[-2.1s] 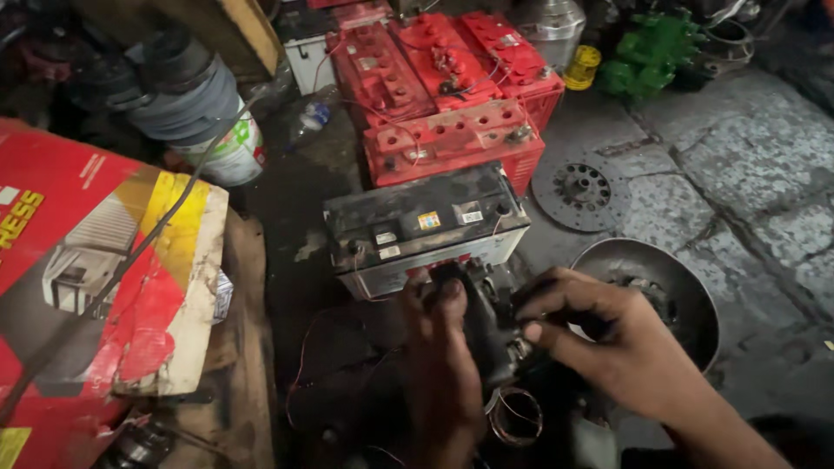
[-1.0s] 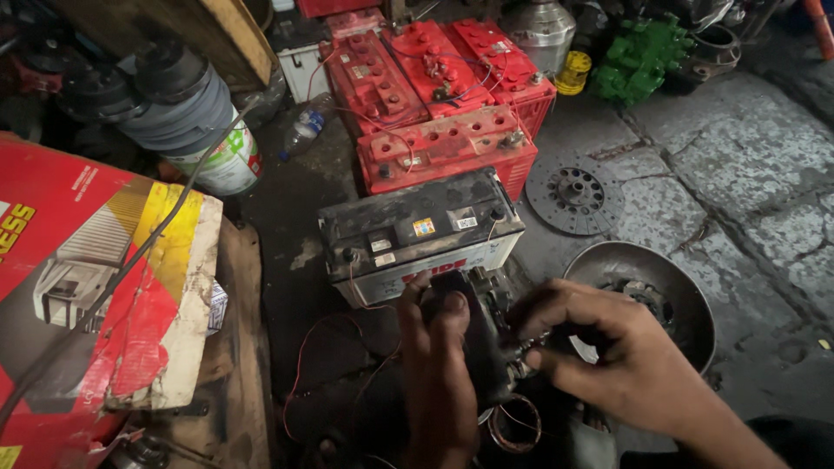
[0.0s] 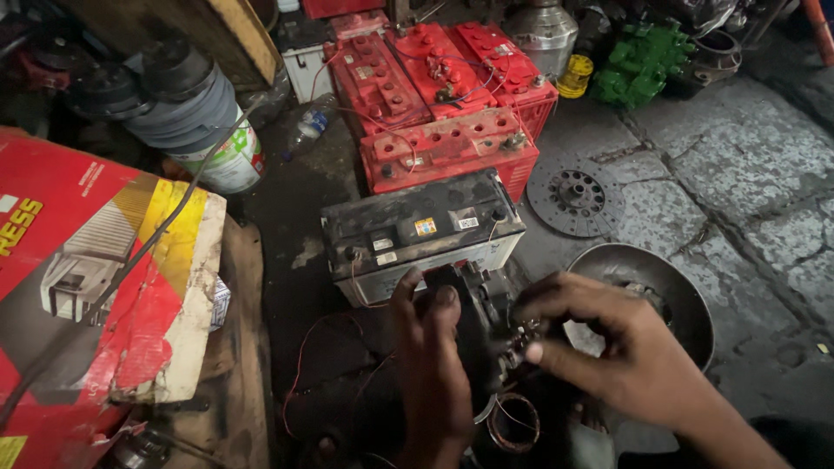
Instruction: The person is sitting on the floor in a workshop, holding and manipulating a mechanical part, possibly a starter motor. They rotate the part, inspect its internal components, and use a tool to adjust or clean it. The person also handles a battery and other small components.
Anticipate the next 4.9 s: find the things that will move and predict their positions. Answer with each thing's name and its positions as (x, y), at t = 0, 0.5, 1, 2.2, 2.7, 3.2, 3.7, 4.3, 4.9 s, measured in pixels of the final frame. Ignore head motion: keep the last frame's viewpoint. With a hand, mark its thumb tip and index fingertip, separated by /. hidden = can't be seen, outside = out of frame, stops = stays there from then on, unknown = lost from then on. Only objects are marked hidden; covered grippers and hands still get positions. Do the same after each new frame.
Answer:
round vented alternator rear housing: (474, 328) (479, 338) (483, 336) (482, 308) (480, 308) (485, 304) (484, 302) (488, 304) (492, 305)
left hand: (439, 292)/(421, 267) (437, 303)/(422, 275) (447, 305)/(426, 273) (442, 273)/(424, 256) (441, 275)/(426, 257) (448, 273)/(428, 250) (443, 270)/(427, 248) (445, 274)/(433, 253) (449, 275)/(436, 254)
right hand: (532, 355)/(521, 323) (532, 320)/(548, 366) (526, 324)/(546, 359) (539, 329)/(530, 307) (540, 327)/(531, 304) (540, 304)/(546, 314) (546, 326)/(540, 291) (544, 329)/(538, 302) (549, 329)/(543, 302)

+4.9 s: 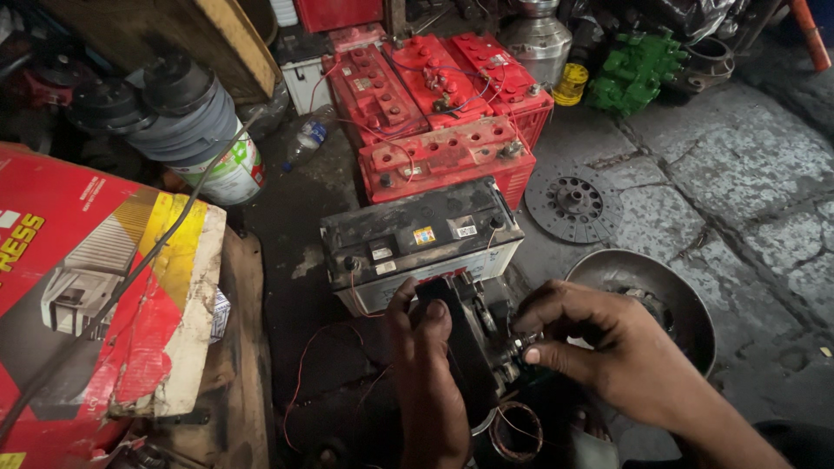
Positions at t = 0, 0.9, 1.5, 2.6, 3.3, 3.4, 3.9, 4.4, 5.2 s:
round vented alternator rear housing: (472, 335) (476, 337) (473, 333) (467, 319) (407, 300) (403, 290) (411, 290) (427, 279) (383, 283)
left hand: (425, 305)/(416, 278) (432, 308)/(420, 281) (441, 313)/(407, 271) (490, 371)/(384, 261) (320, 292)/(380, 243) (362, 304)/(379, 245) (342, 291)/(343, 261) (350, 274)/(383, 240) (427, 348)/(321, 230)
right hand: (531, 361)/(526, 333) (536, 360)/(531, 337) (528, 348)/(525, 321) (528, 333)/(517, 354) (462, 298)/(505, 289) (460, 293)/(487, 274) (475, 235)/(461, 240) (515, 254)/(501, 225) (462, 260)/(446, 243)

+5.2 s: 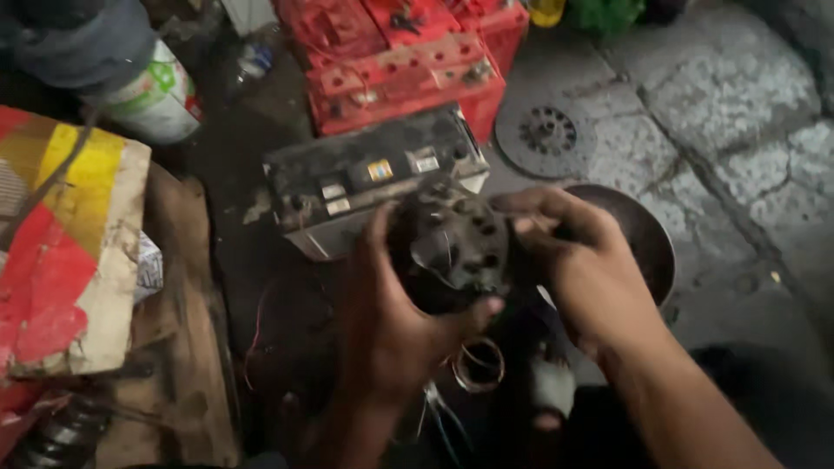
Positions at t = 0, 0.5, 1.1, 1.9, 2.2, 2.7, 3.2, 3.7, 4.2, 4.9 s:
round vented alternator rear housing: (451, 248) (419, 323) (407, 328) stops
alternator front housing with rotor and pulley: hidden (479, 273) (479, 273) (479, 273) (479, 273) (479, 273) (479, 273) (474, 272) (502, 238) hidden
left hand: (491, 304)/(389, 199) (429, 353)/(381, 286) (409, 370)/(365, 292) (410, 343)/(379, 285) (416, 333)/(381, 287) (408, 343)/(373, 302) (435, 351)/(396, 302) (430, 342)/(395, 288) (416, 330)/(380, 268) (482, 238)/(448, 160)
right hand: (517, 223)/(497, 206) (603, 216)/(642, 131) (611, 246)/(652, 165) (566, 312)/(555, 266) (526, 397)/(532, 386) (559, 322)/(575, 312) (520, 284)/(535, 277) (481, 242)/(499, 257) (487, 228)/(517, 212) outside/(793, 177)

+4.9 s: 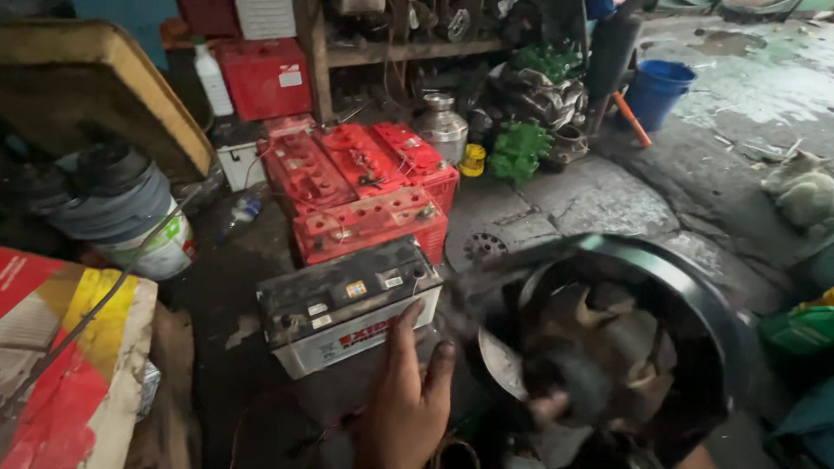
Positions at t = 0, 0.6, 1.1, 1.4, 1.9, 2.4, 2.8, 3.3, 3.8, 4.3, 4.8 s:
alternator front housing with rotor and pulley: (606, 352) (511, 292) (557, 280) (588, 286) (622, 311) (553, 304) (540, 310) (547, 311) (515, 311) (530, 321) (493, 321)
left hand: (449, 347)/(421, 299) (457, 319)/(445, 278) (557, 367)/(470, 272) (578, 356)/(495, 262) (596, 460)/(542, 275) (585, 444)/(500, 250) (539, 425)/(489, 247) (459, 375)/(492, 261) (483, 348)/(442, 267) (482, 364)/(456, 275) (488, 347)/(447, 272)
right hand: (650, 322)/(573, 300) (497, 318)/(460, 314) unknown

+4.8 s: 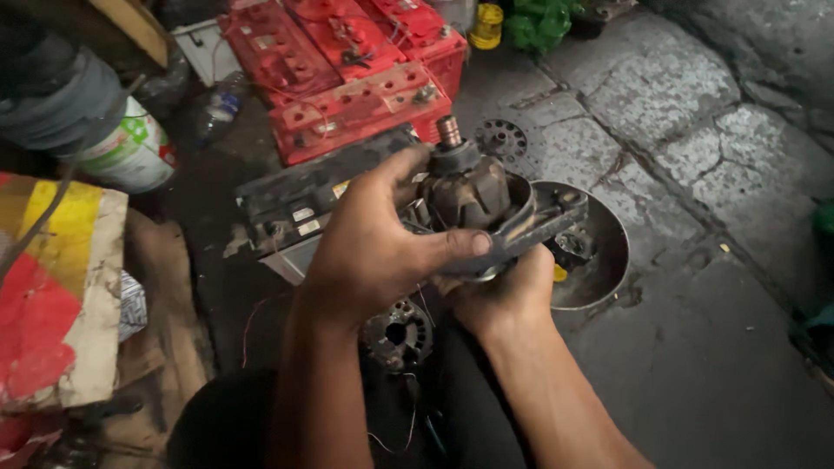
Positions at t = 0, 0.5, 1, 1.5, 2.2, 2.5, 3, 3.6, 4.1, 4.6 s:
alternator front housing with rotor and pulley: (480, 208) (462, 211) (453, 216) (452, 216) (450, 217) (450, 217) (450, 217) (447, 216) (437, 227) (442, 224)
left hand: (483, 244)/(439, 155) (408, 122)/(428, 132) (424, 162)/(427, 144) (419, 143)/(449, 139) (421, 167)/(428, 114) (420, 161)/(430, 128) (417, 163)/(425, 117) (409, 158)/(429, 133) (400, 145)/(427, 119) (399, 143)/(419, 126)
right hand: (511, 202)/(479, 175) (506, 194)/(462, 177) (490, 193)/(452, 180) (495, 190)/(452, 168) (494, 193)/(450, 173) (492, 190)/(445, 170) (493, 193)/(443, 176) (489, 190)/(444, 172) (484, 188)/(437, 165) (485, 190)/(437, 178)

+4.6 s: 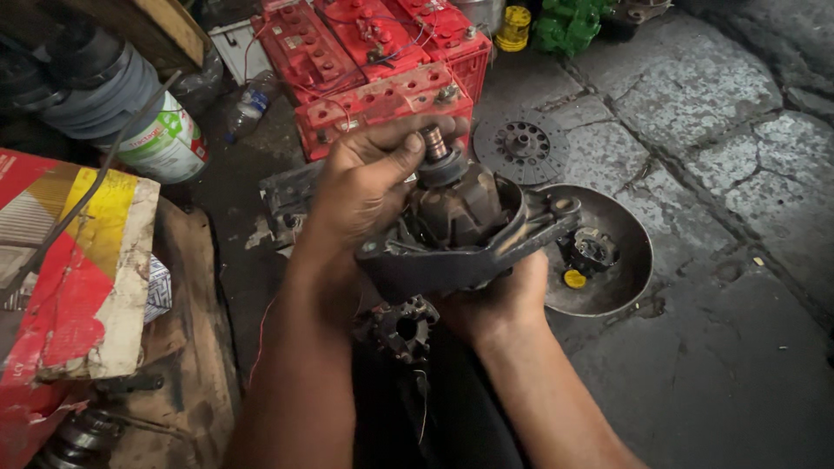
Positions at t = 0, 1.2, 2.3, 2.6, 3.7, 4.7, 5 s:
alternator front housing with rotor and pulley: (461, 221) (467, 219) (502, 242) (502, 239) (469, 252) (475, 239) (470, 231)
left hand: (421, 138)/(442, 122) (399, 254)/(422, 114) (392, 179)/(422, 97) (399, 163)/(432, 106) (407, 121)/(430, 126) (421, 201)/(429, 106) (428, 227)/(424, 113)
right hand: (506, 188)/(458, 175) (513, 193)/(468, 167) (503, 208)/(457, 176) (531, 198)/(488, 168) (506, 191)/(473, 172) (529, 197)/(479, 163) (518, 207)/(478, 177)

